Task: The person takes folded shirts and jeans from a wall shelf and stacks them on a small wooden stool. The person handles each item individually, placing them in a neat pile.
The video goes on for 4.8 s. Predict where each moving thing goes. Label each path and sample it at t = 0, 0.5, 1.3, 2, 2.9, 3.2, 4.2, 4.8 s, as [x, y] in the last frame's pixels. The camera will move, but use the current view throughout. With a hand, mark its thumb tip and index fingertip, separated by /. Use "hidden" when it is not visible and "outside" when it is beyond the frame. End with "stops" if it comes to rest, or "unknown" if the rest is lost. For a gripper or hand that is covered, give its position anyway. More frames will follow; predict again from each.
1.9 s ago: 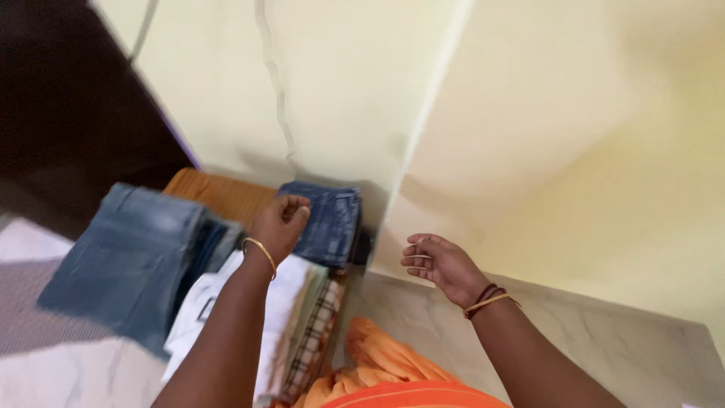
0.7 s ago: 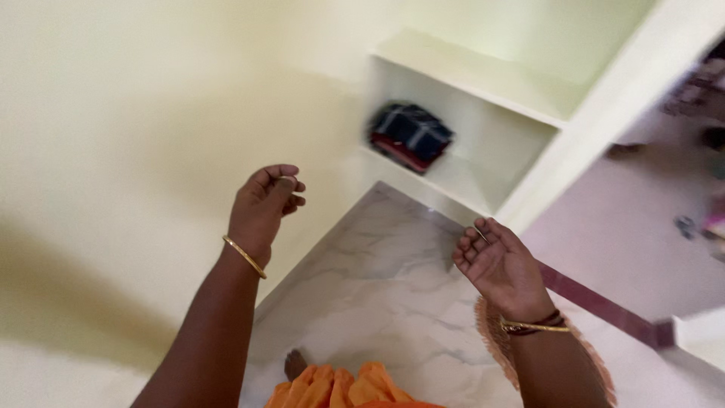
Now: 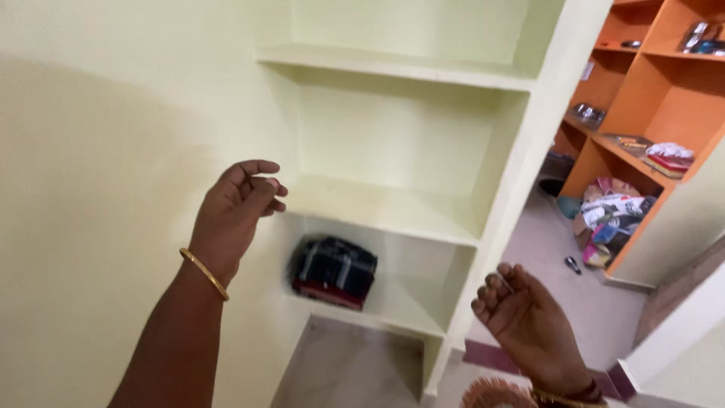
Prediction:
navy blue plaid shirt: [336, 266] [336, 266] [336, 266] [332, 208] [335, 186] [352, 197] [365, 200] [311, 259]
left hand: [270, 184]/[277, 170] [312, 181]/[314, 178] [288, 231]/[285, 235] [284, 241]/[281, 249] [281, 235]/[299, 253] [284, 225]/[313, 243] [300, 225]/[321, 233] [256, 283]/[265, 288]
right hand: [519, 272]/[509, 278] [439, 232]/[431, 235] [368, 243]/[361, 249] [353, 252]/[357, 264] [353, 231]/[349, 234] [372, 239]/[368, 241] [391, 233]/[381, 232] [326, 271]/[306, 234]

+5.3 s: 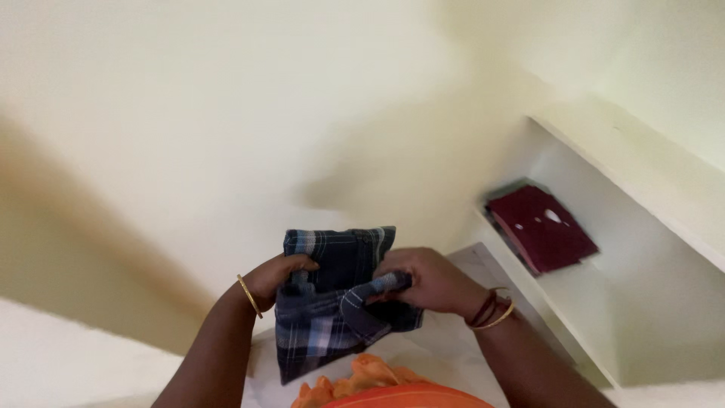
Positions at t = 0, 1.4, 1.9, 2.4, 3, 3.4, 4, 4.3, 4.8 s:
navy blue plaid shirt: [338, 300] [347, 267] outside outside outside outside outside outside outside
left hand: [312, 263]/[321, 271] [292, 258]/[281, 256] outside outside outside outside outside outside outside
right hand: [385, 301]/[382, 285] [373, 204]/[347, 218] [219, 320]/[219, 349] outside outside outside outside outside outside

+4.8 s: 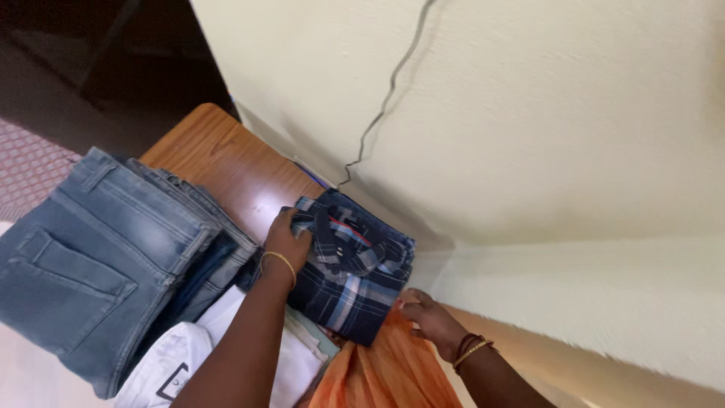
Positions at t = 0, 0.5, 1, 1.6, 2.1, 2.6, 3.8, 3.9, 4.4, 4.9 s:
left hand: [306, 230]/[295, 210] [367, 230]/[369, 222] [515, 314]/[509, 340] outside outside outside outside outside outside outside
right hand: [403, 307]/[407, 296] [446, 343]/[428, 338] outside outside outside outside outside outside outside outside

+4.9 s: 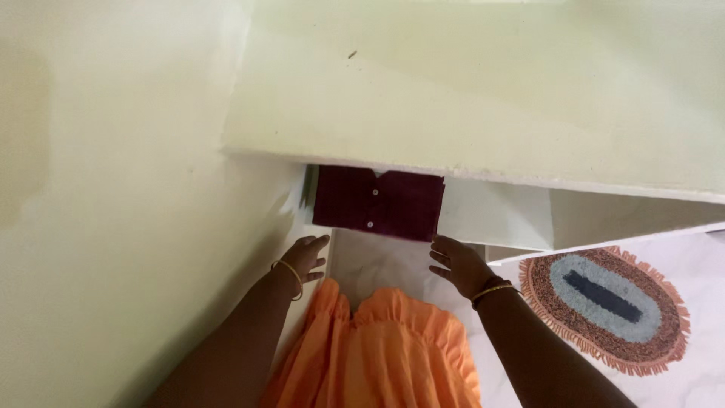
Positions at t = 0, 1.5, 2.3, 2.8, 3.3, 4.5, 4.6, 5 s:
maroon button shirt: [377, 201] [375, 205] [381, 282] outside outside outside outside outside
left hand: [327, 238]/[319, 240] [304, 203]/[316, 206] [223, 239]/[291, 235] outside/[265, 403] outside outside outside outside
right hand: [446, 242]/[435, 238] [423, 219]/[424, 218] [497, 282]/[468, 259] [652, 338]/[490, 314] outside outside outside outside

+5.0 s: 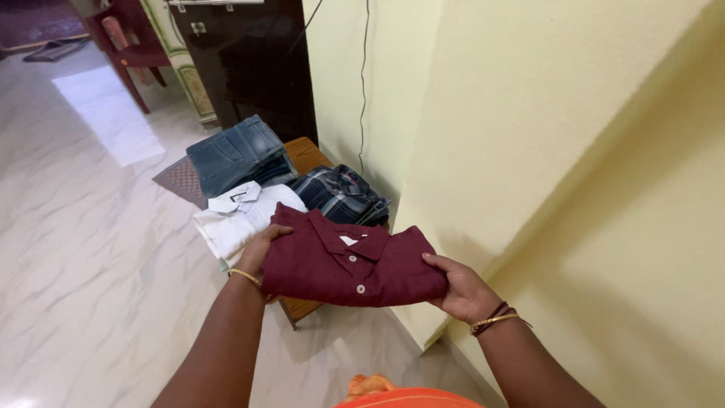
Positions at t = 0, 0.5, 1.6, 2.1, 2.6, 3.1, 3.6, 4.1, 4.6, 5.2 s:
maroon button shirt: [352, 260] [318, 190] [247, 120] [247, 120] [247, 120] [247, 120] hidden hidden hidden hidden
left hand: [286, 228]/[297, 233] [265, 173]/[278, 181] [209, 154]/[214, 161] [278, 134]/[283, 135] [356, 151]/[363, 152] [452, 266]/[461, 271] outside outside outside outside
right hand: [426, 255]/[411, 255] [380, 186]/[370, 192] [328, 152]/[333, 155] [354, 166]/[352, 170] [424, 238]/[421, 236] outside outside outside outside outside

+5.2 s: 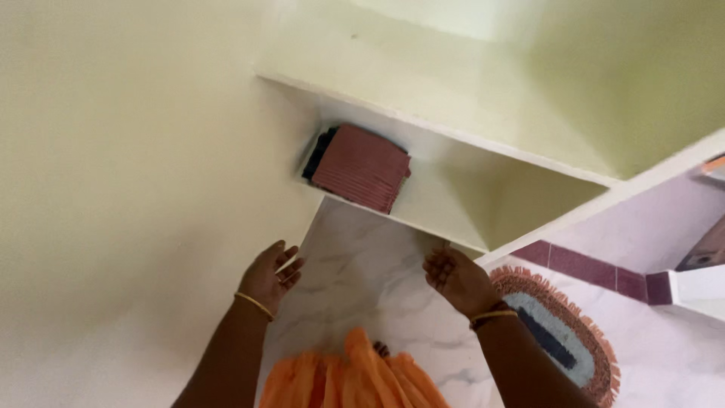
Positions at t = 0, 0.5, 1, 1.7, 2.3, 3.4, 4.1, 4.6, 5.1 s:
pink striped shirt: [361, 168] [361, 168] [361, 168] [367, 167] [360, 177] [352, 155] [325, 188] [321, 210] outside
left hand: [280, 245]/[285, 243] [307, 212]/[308, 217] [303, 194]/[303, 203] [308, 188]/[309, 198] [309, 182]/[310, 190] [295, 173]/[300, 191] [269, 181]/[281, 191] [255, 220]/[274, 223] outside
right hand: [450, 247]/[439, 254] [408, 214]/[402, 219] [397, 201]/[391, 201] [387, 181]/[392, 181] [385, 179]/[385, 182] [381, 154]/[376, 159] [369, 177]/[360, 183] [369, 187]/[367, 206] outside

